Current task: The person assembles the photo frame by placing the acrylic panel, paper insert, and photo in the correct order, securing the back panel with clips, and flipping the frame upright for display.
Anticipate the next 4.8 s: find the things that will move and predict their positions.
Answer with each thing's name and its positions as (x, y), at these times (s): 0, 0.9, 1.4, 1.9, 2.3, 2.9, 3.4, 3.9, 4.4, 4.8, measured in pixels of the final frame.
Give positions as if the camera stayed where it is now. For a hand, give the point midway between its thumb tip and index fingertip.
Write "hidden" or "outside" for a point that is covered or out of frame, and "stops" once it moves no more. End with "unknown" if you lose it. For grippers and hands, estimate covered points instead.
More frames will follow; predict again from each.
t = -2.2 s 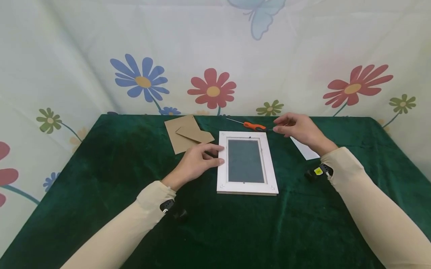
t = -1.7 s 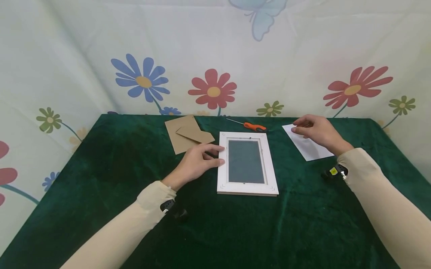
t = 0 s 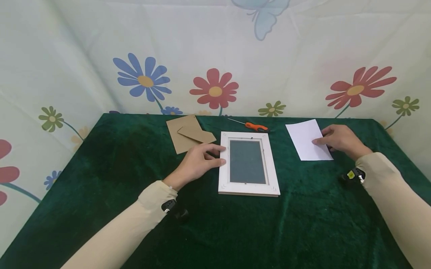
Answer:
white paper sheet: (308, 140) (307, 128) (287, 130) (270, 133) (261, 137) (254, 145) (252, 148) (251, 151) (250, 155) (250, 156)
right hand: (311, 138) (315, 120) (297, 126) (278, 126) (270, 129) (264, 135) (262, 138) (260, 141) (258, 145) (258, 146)

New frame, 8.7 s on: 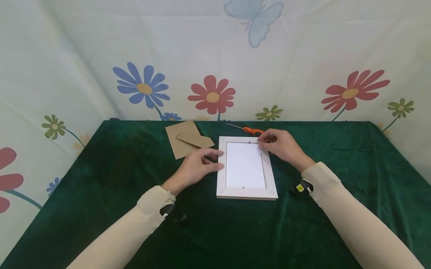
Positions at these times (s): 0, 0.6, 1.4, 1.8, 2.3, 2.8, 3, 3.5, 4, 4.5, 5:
left hand: (218, 159) (219, 159) (212, 148) (197, 134) (179, 124) (171, 119) (167, 119) (165, 125) stops

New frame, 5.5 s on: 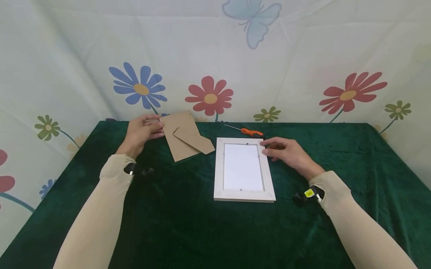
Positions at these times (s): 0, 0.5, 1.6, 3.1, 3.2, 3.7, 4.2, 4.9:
brown back panel with stand: (183, 135) (184, 131) (217, 135) (240, 153) (241, 153) (240, 157) (242, 159) (243, 161)
left hand: (159, 120) (161, 114) (193, 113) (219, 128) (219, 129) (219, 133) (221, 135) (223, 138)

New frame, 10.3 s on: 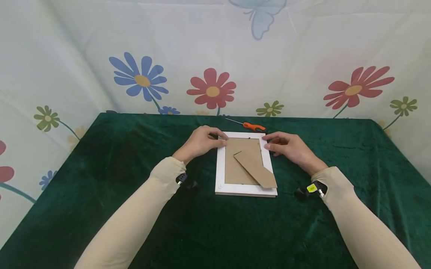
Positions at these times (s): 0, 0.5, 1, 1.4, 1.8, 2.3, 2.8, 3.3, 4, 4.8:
orange-handled screwdriver: (247, 125) (247, 125) (247, 125) (247, 125) (247, 125) (247, 124) (255, 120) (266, 122) (275, 131) (282, 143)
right hand: (258, 142) (259, 142) (260, 135) (262, 124) (252, 126) (248, 127) (255, 123) (268, 126) (271, 131) (276, 145)

